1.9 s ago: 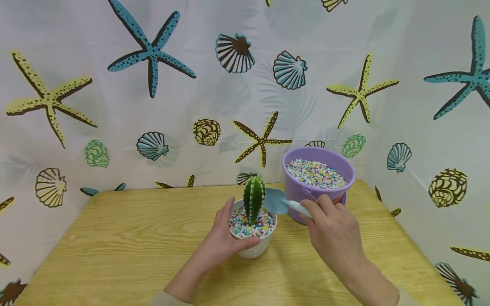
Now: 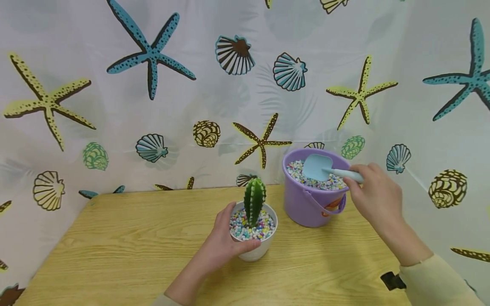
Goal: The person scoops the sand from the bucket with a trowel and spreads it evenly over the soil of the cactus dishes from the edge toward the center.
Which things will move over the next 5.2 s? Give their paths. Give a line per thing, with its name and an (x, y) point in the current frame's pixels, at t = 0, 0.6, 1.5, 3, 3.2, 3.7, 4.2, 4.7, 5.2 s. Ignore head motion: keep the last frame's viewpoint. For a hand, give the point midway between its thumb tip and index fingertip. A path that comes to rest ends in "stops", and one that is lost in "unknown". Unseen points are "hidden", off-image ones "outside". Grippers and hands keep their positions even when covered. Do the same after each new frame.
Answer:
light blue trowel: (329, 170) (328, 169) (322, 173) (318, 176) (319, 175) (324, 173) (330, 174) (335, 175) (335, 180)
right hand: (324, 173) (321, 171) (313, 174) (309, 175) (309, 174) (315, 173) (321, 175) (327, 175) (326, 179)

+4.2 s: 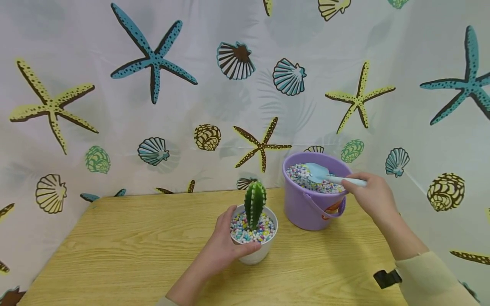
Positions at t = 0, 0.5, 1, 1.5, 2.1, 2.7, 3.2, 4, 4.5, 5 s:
light blue trowel: (330, 177) (334, 178) (335, 182) (326, 191) (312, 205) (302, 214) (296, 215) (297, 214) stops
right hand: (321, 177) (326, 178) (326, 182) (321, 189) (307, 202) (298, 209) (294, 211) stops

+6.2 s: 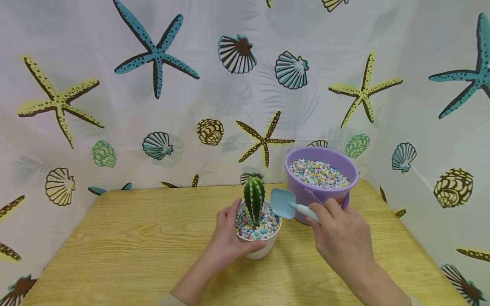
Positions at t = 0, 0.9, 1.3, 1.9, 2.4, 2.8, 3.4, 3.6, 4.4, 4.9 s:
light blue trowel: (292, 206) (293, 206) (295, 205) (300, 202) (312, 192) (330, 174) (332, 167) (334, 167) (332, 168) (329, 165)
right hand: (291, 208) (292, 208) (294, 207) (298, 205) (310, 196) (326, 180) (327, 171) (327, 171) (323, 168) (319, 165)

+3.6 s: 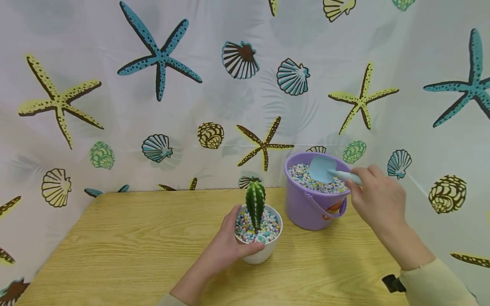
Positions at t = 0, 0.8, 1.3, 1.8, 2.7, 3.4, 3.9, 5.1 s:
light blue trowel: (333, 172) (331, 173) (327, 170) (322, 170) (322, 177) (321, 180) (322, 178) (333, 179)
right hand: (327, 175) (322, 172) (318, 169) (313, 170) (309, 176) (310, 178) (310, 178) (323, 179)

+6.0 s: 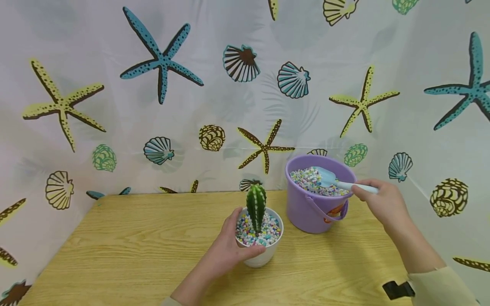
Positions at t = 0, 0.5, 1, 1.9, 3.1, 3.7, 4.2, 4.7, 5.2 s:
light blue trowel: (338, 183) (331, 185) (320, 196) (307, 214) (299, 218) stops
right hand: (329, 183) (323, 185) (315, 194) (302, 210) (294, 216) stops

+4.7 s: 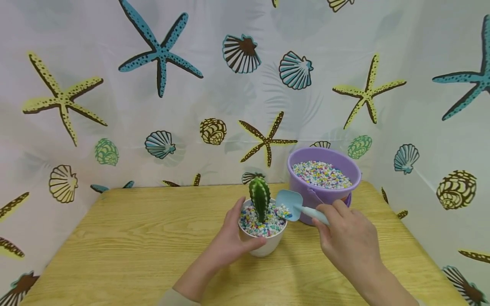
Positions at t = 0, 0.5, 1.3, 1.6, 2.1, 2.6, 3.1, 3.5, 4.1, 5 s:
light blue trowel: (300, 208) (301, 208) (300, 209) (300, 209) (297, 208) (304, 203) (318, 196) (334, 184) (349, 175) (345, 179)
right hand: (296, 211) (298, 211) (297, 213) (296, 213) (295, 211) (302, 209) (313, 199) (329, 185) (340, 176) (335, 176)

